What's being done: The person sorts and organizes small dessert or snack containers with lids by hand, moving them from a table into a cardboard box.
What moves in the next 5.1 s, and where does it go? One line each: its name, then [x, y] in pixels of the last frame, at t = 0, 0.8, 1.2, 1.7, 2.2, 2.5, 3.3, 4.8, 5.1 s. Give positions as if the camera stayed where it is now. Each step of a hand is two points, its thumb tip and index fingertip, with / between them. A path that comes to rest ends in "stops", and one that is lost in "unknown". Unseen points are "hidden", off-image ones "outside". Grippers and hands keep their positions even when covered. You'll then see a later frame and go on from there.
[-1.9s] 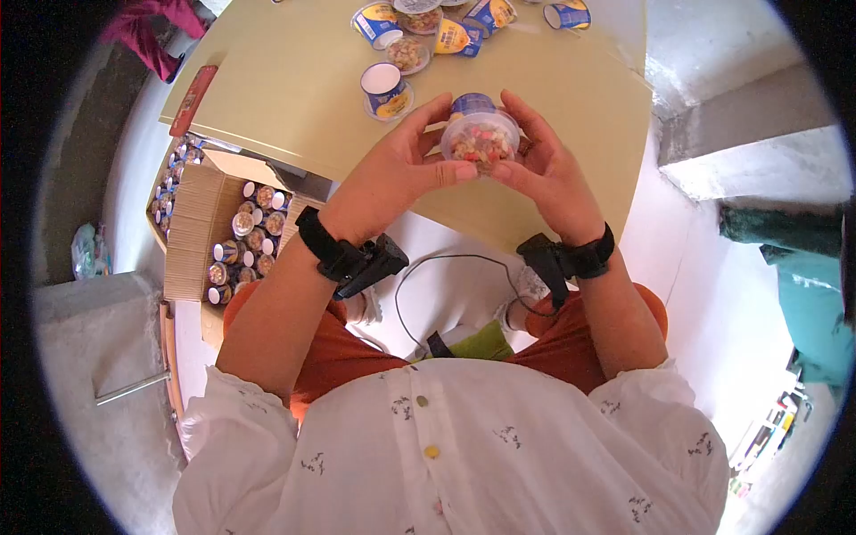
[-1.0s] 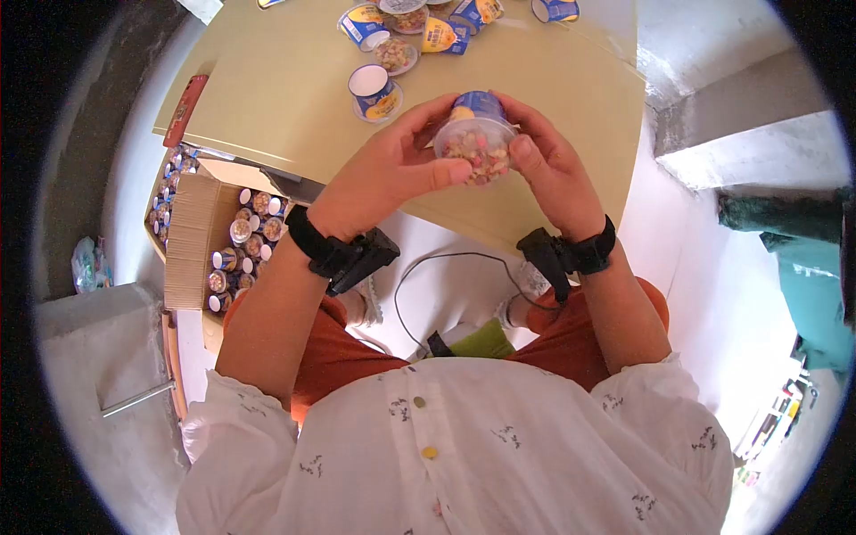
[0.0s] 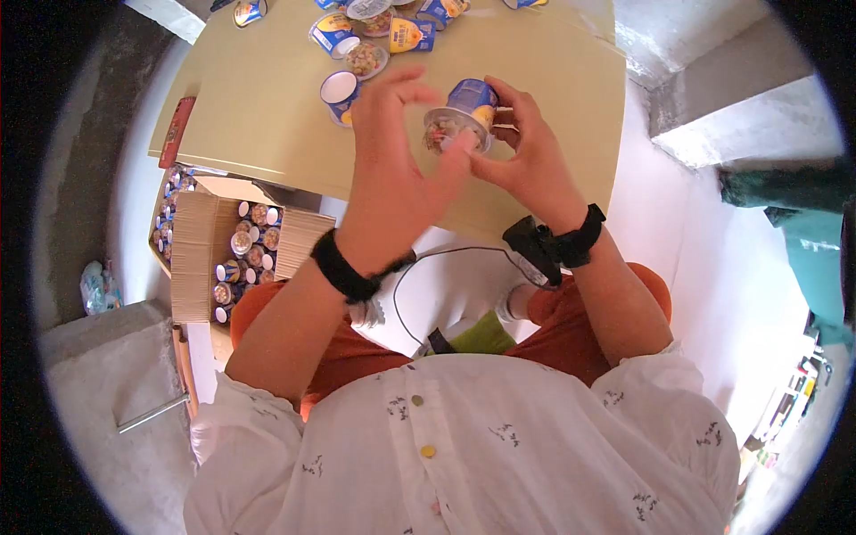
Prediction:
blue yogurt cup with clear cereal lid: [461, 118] [457, 114] [320, 41] [187, 262] [226, 256] [233, 257] [237, 252] [244, 235] [251, 233]
blue yogurt cup with clear cereal lid: hidden hidden hidden hidden [213, 257] [213, 257] [213, 257] [228, 252] [230, 250]
left hand: [462, 149]/[440, 94] [460, 144]/[442, 83] [100, 161]/[298, 58] [177, 300]/[188, 237] [226, 280]/[227, 246] [234, 274]/[239, 249] [237, 271]/[242, 249] [224, 253]/[238, 249] [229, 247]/[240, 247]
right hand: [461, 155]/[488, 80] [470, 152]/[474, 85] outside/[370, 11] [174, 239]/[198, 239] [215, 241]/[241, 247] [226, 254]/[249, 251] [234, 252]/[252, 246] [232, 231]/[254, 231] [242, 218]/[256, 233]

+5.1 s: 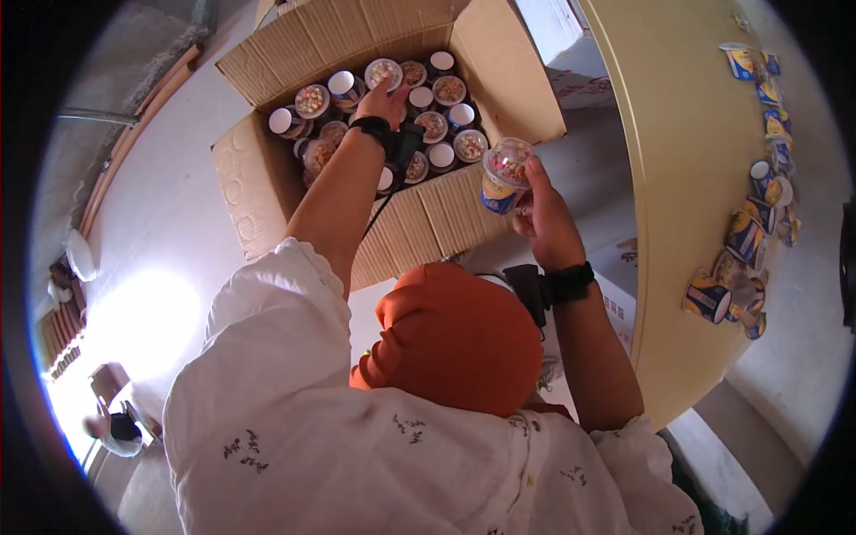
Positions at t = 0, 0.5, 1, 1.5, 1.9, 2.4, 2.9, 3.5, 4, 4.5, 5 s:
blue yogurt cup with clear cereal lid: [506, 175] [514, 175] [511, 174] [511, 169] [495, 150] [415, 80] [413, 61] [412, 59] hidden hidden hidden
left hand: [382, 70]/[384, 79] [365, 67]/[384, 79] [371, 73]/[388, 79] [402, 81]/[413, 89] [495, 189]/[490, 110] [430, 88]/[432, 81] [412, 53]/[418, 62] [423, 54]/[417, 64] [539, 76]/[547, 72] [761, 418]/[759, 387] outside
right hand: [531, 158]/[502, 175] [550, 150]/[507, 169] [543, 150]/[504, 170] [542, 144]/[504, 169] [529, 135]/[490, 159] [524, 143]/[495, 153] [525, 157]/[496, 166] [532, 170]/[507, 170] [606, 269]/[590, 231] [668, 424]/[670, 394] [674, 505]/[687, 480]

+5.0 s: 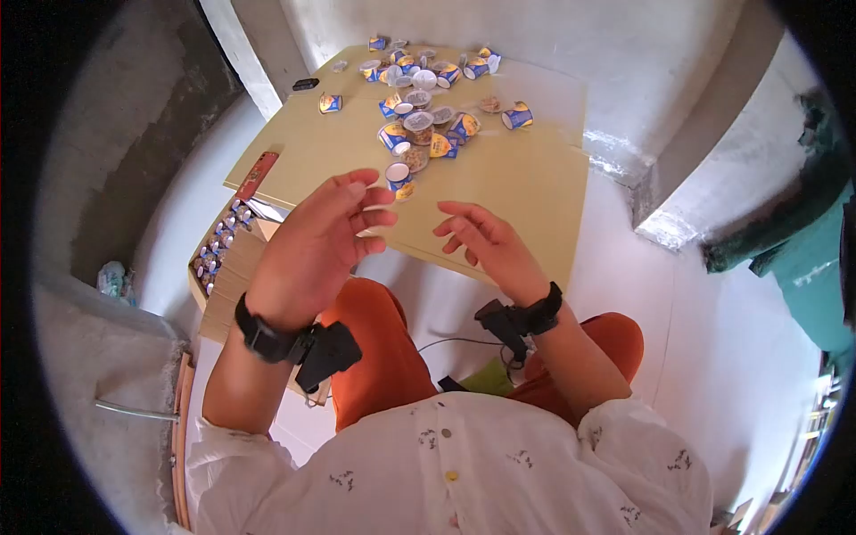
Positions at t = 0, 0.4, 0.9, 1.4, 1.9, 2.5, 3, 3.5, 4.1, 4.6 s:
blue and yellow yogurt cup: [399, 179] [399, 179] [402, 151] hidden hidden hidden hidden hidden hidden [409, 184]
blue and yellow yogurt cup: [444, 146] [444, 146] [444, 146] [444, 146] [438, 154] [435, 155] [442, 166] [452, 188] [464, 191] [465, 203]
blue and yellow yogurt cup: [463, 127] [463, 127] [463, 127] [463, 127] [453, 139] [466, 172] stops
blue and yellow yogurt cup: [518, 116] [518, 116] [518, 116] [513, 114] [472, 124] [495, 178] stops
clear lid filled with cereal: [488, 104] [488, 104] [488, 104] [488, 104] [488, 104] [464, 111] [475, 127] [489, 148] stops
small spoon in clear wrapper: hidden hidden hidden hidden hidden hidden hidden [487, 164] [493, 160] [467, 189]
left hand: [351, 186]/[375, 178] [429, 110]/[439, 115] [422, 158]/[383, 150] [411, 174]/[389, 134] [421, 161]/[400, 128] [425, 173]/[407, 131] [433, 189]/[426, 155] [444, 200]/[430, 169] [458, 208]/[452, 169] [464, 226]/[458, 176]
right hand: [455, 222]/[439, 210] [563, 199]/[545, 188] [577, 139]/[578, 139] [525, 100]/[530, 108] [475, 119]/[476, 122] [452, 112]/[454, 101] [471, 144]/[462, 139] [490, 143]/[490, 139] [512, 164]/[512, 163] [485, 194]/[480, 182]

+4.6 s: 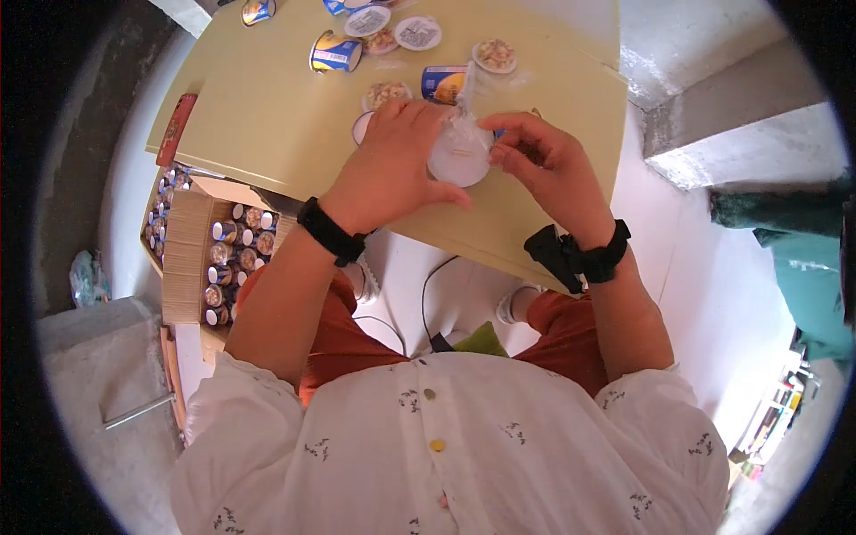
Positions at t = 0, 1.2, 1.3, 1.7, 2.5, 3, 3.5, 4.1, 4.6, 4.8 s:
blue and yellow yogurt cup: [364, 130] [380, 134] [380, 133] [341, 122] [328, 123] stops
clear lid filled with cereal: [387, 98] [387, 98] [387, 98] [387, 98] [394, 86] [451, 145] [452, 151] [452, 151] [458, 151] [460, 154]
small spoon in clear wrapper: [464, 136] [459, 154] [459, 154] [459, 154] [459, 154] hidden hidden hidden hidden hidden
left hand: [457, 192]/[449, 112] [389, 149]/[376, 97] [384, 145]/[374, 100] [345, 121]/[339, 79] [400, 112]/[397, 58] [447, 170]/[458, 116] [454, 176]/[467, 124] [457, 185]/[466, 127] [458, 187]/[465, 128] [465, 189]/[471, 128]
right hand: [496, 152]/[488, 129] [498, 150]/[493, 137] [501, 142]/[497, 127] [503, 148]/[500, 134] [506, 154]/[502, 140] [494, 148]/[482, 139] [492, 150]/[478, 136] [488, 156]/[474, 132] stops

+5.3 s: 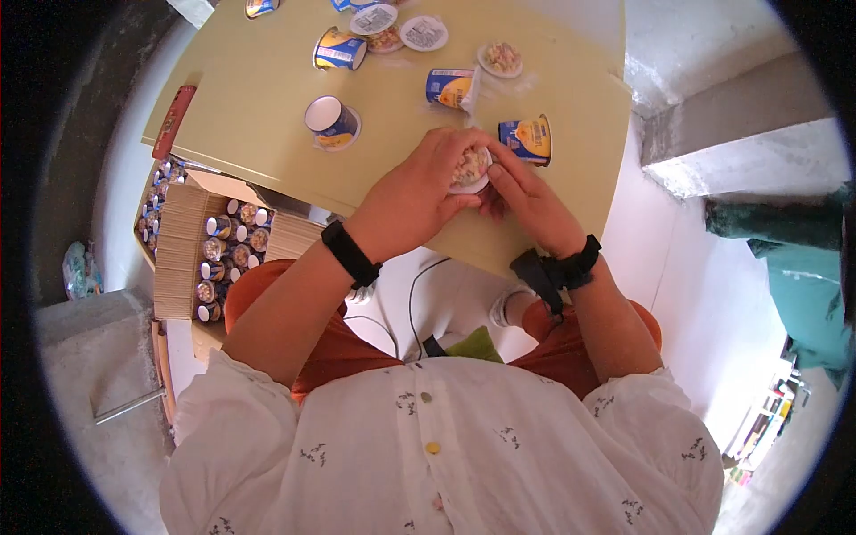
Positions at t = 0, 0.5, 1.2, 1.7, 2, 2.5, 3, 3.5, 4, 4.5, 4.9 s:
blue and yellow yogurt cup: [471, 175] [460, 172] [457, 169] [439, 165] [454, 169] [443, 164] [441, 160] [436, 158] [431, 148] [445, 126] [460, 131]
clear lid filled with cereal: [469, 167] [460, 160] [457, 160] [442, 159] [453, 161] [443, 157] [443, 154] [440, 151] [452, 145] [471, 157] [478, 168]
left hand: [469, 200]/[479, 139] [457, 198]/[464, 137] [469, 202]/[459, 122] [517, 266]/[559, 198] [478, 209]/[457, 122] [448, 188]/[429, 132] [438, 192]/[419, 134] [437, 185]/[415, 132] [450, 182]/[428, 126] [457, 181]/[438, 112] [462, 197]/[452, 117]
right hand: [492, 170]/[477, 138] [485, 176]/[470, 147] [483, 181]/[480, 139] [476, 186]/[468, 143] [475, 179]/[468, 138] [463, 184]/[468, 139] [459, 186]/[468, 141] [454, 186]/[462, 130] [459, 166]/[465, 126] [467, 177]/[491, 106] [470, 195]/[484, 119]

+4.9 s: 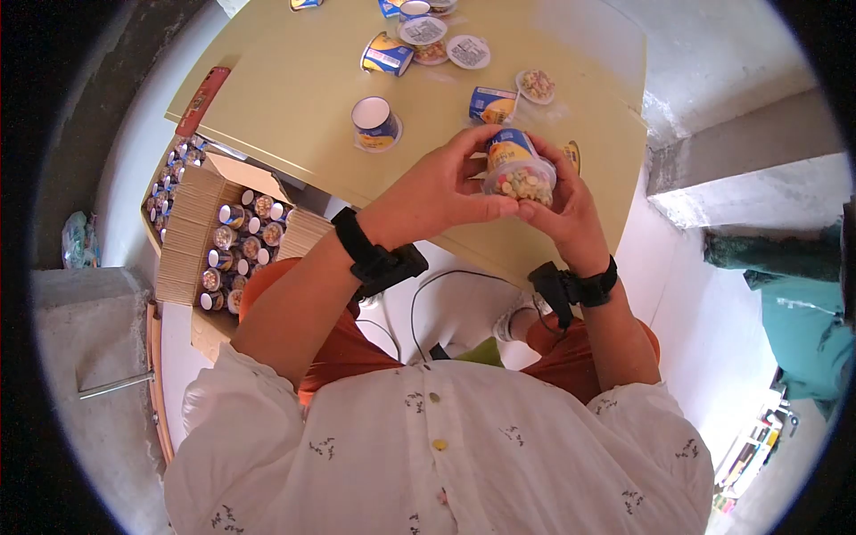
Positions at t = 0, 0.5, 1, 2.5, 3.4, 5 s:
blue and yellow yogurt cup: [510, 148] [516, 144] [528, 145] [218, 229] [245, 202] [240, 198]
clear lid filled with cereal: [520, 183] [514, 180] [535, 174] [210, 222] [241, 199] [237, 195]
left hand: [510, 207]/[500, 134] [514, 205]/[506, 134] [542, 199]/[518, 128] [199, 230]/[221, 214] [242, 196]/[250, 198] [242, 205]/[250, 196]
right hand: [514, 206]/[527, 140] [544, 178]/[538, 136] [573, 169]/[547, 139] [209, 204]/[222, 201] [243, 204]/[245, 197] [237, 191]/[245, 184]

